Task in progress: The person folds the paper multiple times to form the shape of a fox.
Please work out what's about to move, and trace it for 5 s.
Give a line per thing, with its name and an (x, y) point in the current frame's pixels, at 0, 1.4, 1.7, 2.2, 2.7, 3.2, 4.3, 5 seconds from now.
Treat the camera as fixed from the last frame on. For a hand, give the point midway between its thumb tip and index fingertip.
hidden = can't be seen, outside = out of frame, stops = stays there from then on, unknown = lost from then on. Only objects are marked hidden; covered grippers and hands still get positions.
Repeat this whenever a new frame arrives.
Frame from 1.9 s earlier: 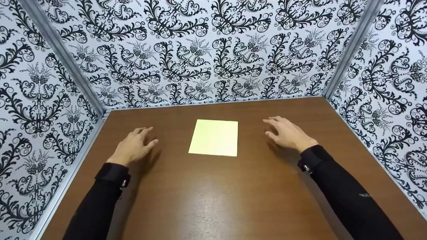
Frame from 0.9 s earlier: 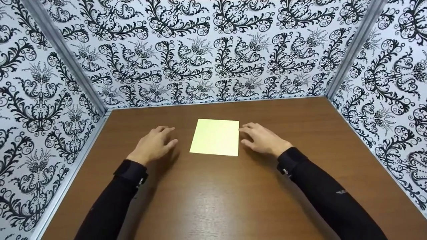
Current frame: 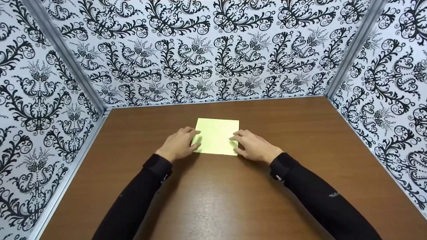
yellow origami paper: (216, 136) (218, 141) (219, 143) (219, 148) (220, 153) (221, 156) (220, 161) (220, 161)
left hand: (201, 139) (207, 150) (207, 152) (206, 157) (206, 160) (213, 156) (214, 162) (214, 160)
right hand: (234, 146) (236, 156) (237, 159) (238, 165) (238, 171) (236, 177) stops

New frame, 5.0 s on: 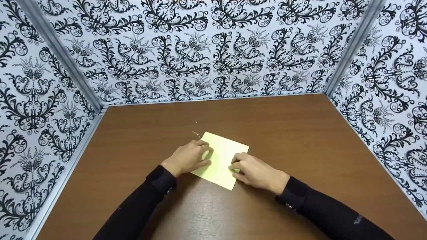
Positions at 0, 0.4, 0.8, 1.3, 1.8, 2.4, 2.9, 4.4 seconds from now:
left hand: (213, 158) (206, 143) (206, 138) (204, 141) (207, 138) (208, 138) (209, 133) (214, 141)

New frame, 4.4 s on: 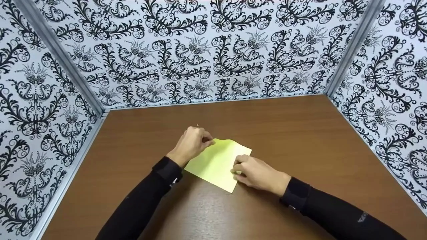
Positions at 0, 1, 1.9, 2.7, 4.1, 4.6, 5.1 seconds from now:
yellow origami paper: (220, 163) (223, 165) (224, 166) (226, 166) stops
left hand: (215, 143) (219, 163) (221, 172) (223, 178) (222, 181) (225, 181) (227, 185)
right hand: (235, 177) (237, 179) (237, 179) (237, 179) (240, 186) (239, 190) (243, 191)

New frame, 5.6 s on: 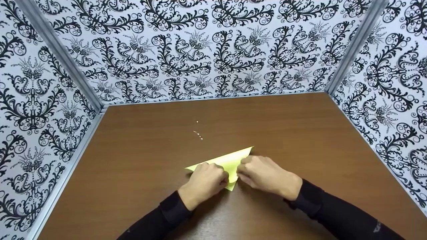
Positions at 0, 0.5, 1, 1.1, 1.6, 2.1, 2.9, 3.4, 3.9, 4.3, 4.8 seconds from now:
right hand: (243, 178) (231, 168) (229, 169) (228, 169) (228, 170) (227, 169) (231, 162) (226, 159) (224, 159) stops

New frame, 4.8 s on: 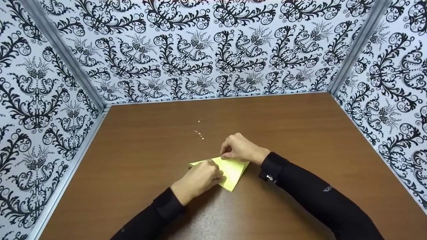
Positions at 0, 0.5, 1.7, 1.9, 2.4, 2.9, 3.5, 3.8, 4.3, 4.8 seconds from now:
right hand: (222, 159) (222, 158) (228, 155) (230, 155) (239, 154) (248, 153) (259, 151) (259, 151) (249, 151) (238, 164)

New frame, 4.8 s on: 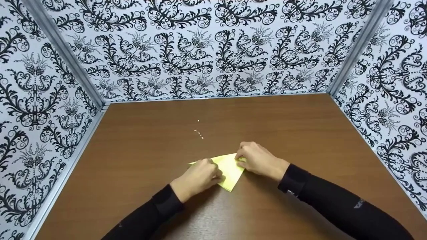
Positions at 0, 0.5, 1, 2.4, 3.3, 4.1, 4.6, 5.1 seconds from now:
left hand: (220, 183) (220, 183) (223, 183) (218, 158) (223, 155) (219, 158) (218, 162) (212, 163)

